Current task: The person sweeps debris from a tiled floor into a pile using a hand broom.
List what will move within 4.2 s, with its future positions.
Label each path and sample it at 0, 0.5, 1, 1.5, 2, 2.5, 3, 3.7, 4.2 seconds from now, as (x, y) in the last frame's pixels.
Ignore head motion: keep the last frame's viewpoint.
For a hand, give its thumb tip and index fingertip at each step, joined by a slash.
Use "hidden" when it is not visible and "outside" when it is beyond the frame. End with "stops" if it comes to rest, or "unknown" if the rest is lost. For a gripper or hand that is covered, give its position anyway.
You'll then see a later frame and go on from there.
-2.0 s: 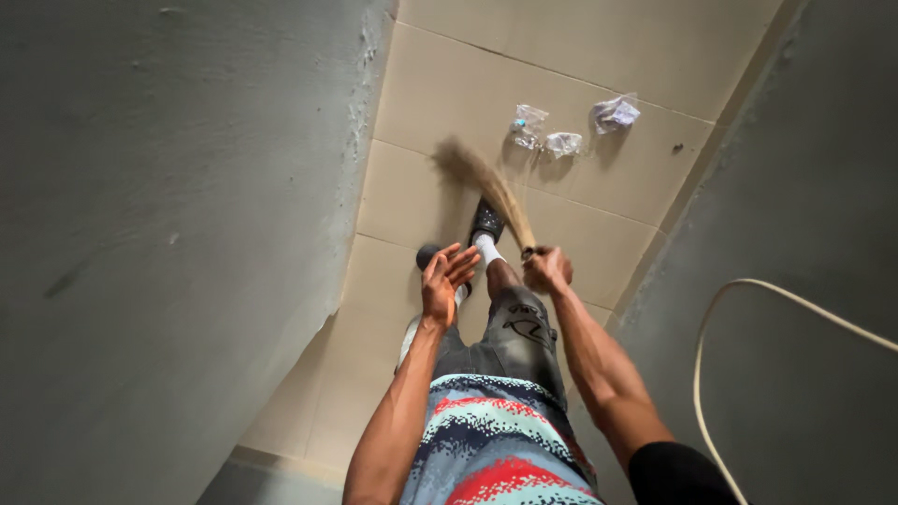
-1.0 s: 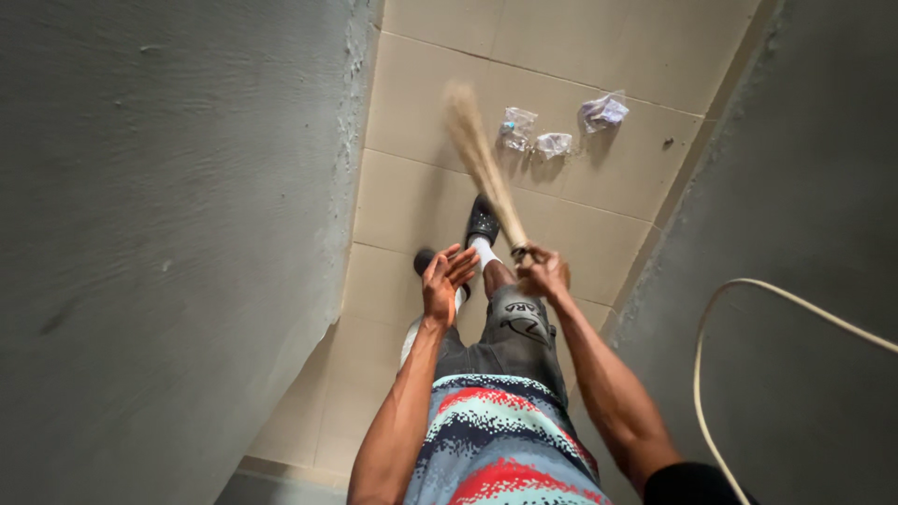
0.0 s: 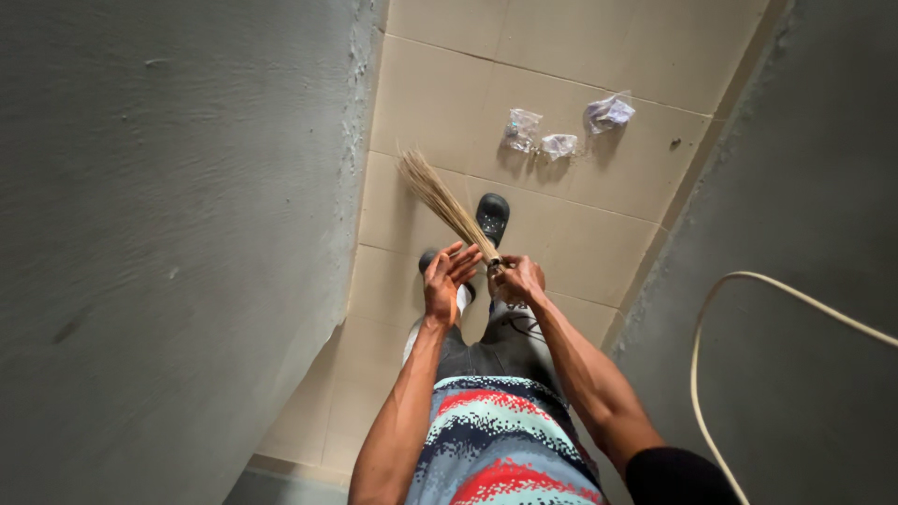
straw hand broom: (459, 220) (482, 177) (462, 201) (417, 214) (441, 172) (414, 203) (433, 139) (421, 132) (420, 131)
left hand: (442, 255)/(460, 244) (431, 257)/(450, 245) (418, 260)/(438, 250) (395, 236)/(416, 230) (376, 236)/(399, 231) (373, 229)/(397, 222) (370, 231)/(395, 225) stops
right hand: (499, 279)/(503, 259) (511, 256)/(523, 235) (493, 255)/(501, 241) (461, 279)/(466, 262) (465, 246)/(474, 227) (449, 242)/(456, 229) (451, 210)/(461, 193) (437, 210)/(443, 194) (433, 205)/(437, 187)

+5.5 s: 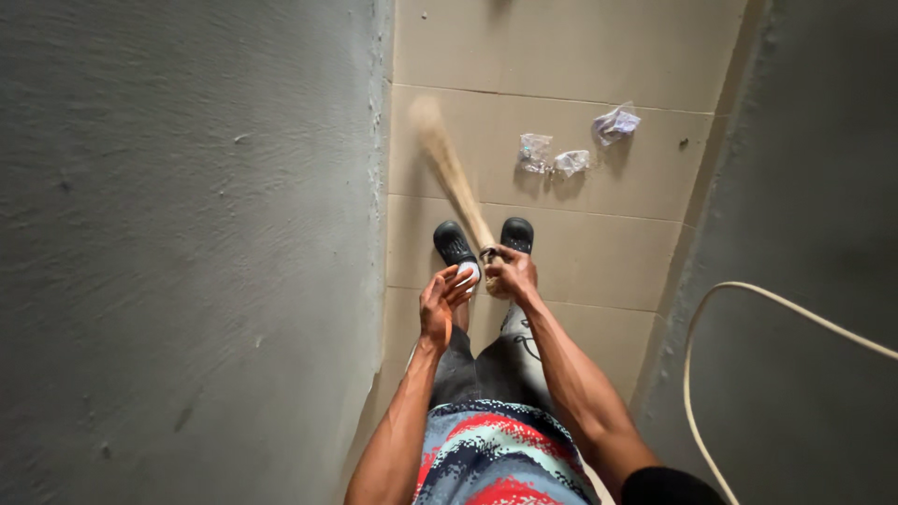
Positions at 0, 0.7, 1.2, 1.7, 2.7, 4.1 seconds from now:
straw hand broom: (459, 192) (475, 205) (506, 184) (518, 187) (513, 237) (547, 251)
left hand: (437, 275)/(456, 267) (445, 276)/(463, 268) (447, 281)/(465, 273) (446, 278)/(463, 270) (487, 279)/(501, 272) (538, 275)/(546, 268)
right hand: (491, 271)/(495, 248) (507, 278)/(515, 259) (519, 265)/(529, 243) (531, 262)/(540, 244) (533, 303)/(539, 287) (578, 304)/(579, 294)

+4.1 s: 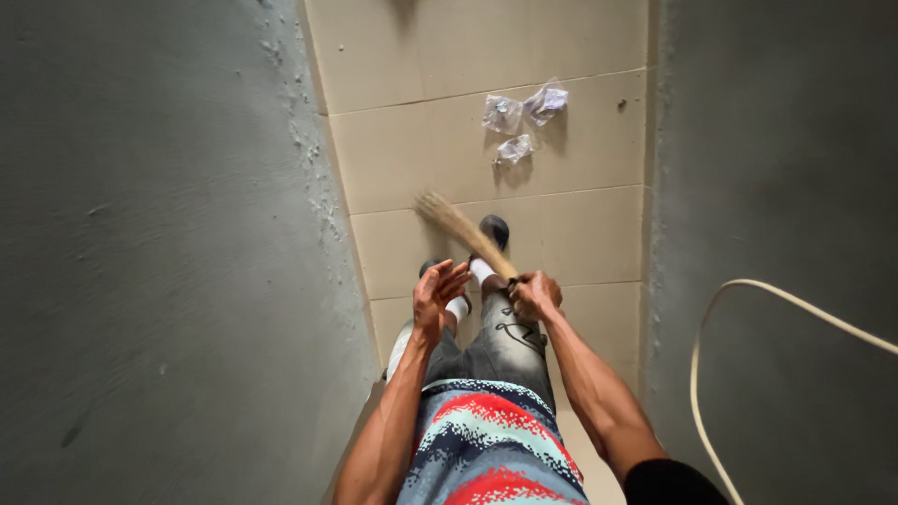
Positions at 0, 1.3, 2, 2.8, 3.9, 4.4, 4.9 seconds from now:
straw hand broom: (477, 243) (420, 184) (401, 195) (441, 155) (513, 198) (528, 198) (516, 210)
left hand: (433, 271)/(450, 262) (368, 211)/(392, 211) (347, 196)/(374, 199) (417, 202)/(420, 197) (486, 241)/(485, 235) (493, 231)/(497, 230) (475, 257)/(477, 257)
right hand: (514, 289)/(518, 278) (443, 254)/(451, 236) (418, 260)/(429, 243) (411, 248)/(425, 233) (449, 278)/(467, 280) (471, 288)/(475, 278) (434, 301)/(465, 283)

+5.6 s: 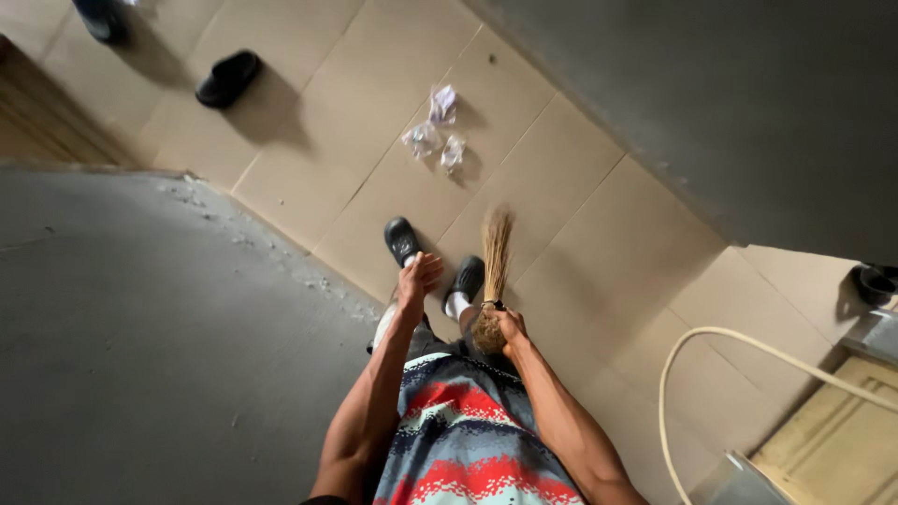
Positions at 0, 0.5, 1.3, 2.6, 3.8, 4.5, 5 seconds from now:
straw hand broom: (494, 274) (418, 252) (408, 251) (379, 228) (466, 268) (483, 249) (472, 221)
left hand: (419, 255)/(433, 257) (381, 257)/(402, 256) (372, 256)/(394, 252) (351, 255)/(376, 248) (376, 255)/(399, 255) (387, 229)/(408, 233) (400, 219)/(420, 224)
right hand: (486, 309)/(484, 307) (416, 286)/(414, 285) (410, 303)/(408, 297) (391, 286)/(387, 276) (449, 311)/(454, 304) (459, 290)/(462, 286) (462, 288)/(469, 272)

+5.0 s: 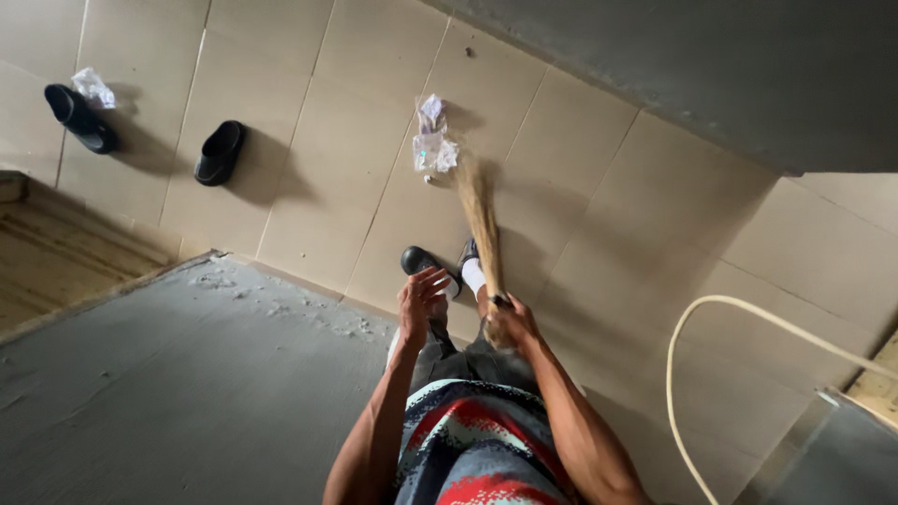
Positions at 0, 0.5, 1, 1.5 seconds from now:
straw hand broom: (485, 243) (490, 233) (545, 233) (504, 208)
left hand: (411, 275)/(433, 268) (433, 263)/(452, 257) (450, 251)/(468, 248) (449, 244)/(466, 242)
right hand: (491, 315)/(495, 294) (486, 277)/(485, 270) (525, 281)/(528, 271) (517, 271)/(516, 262)

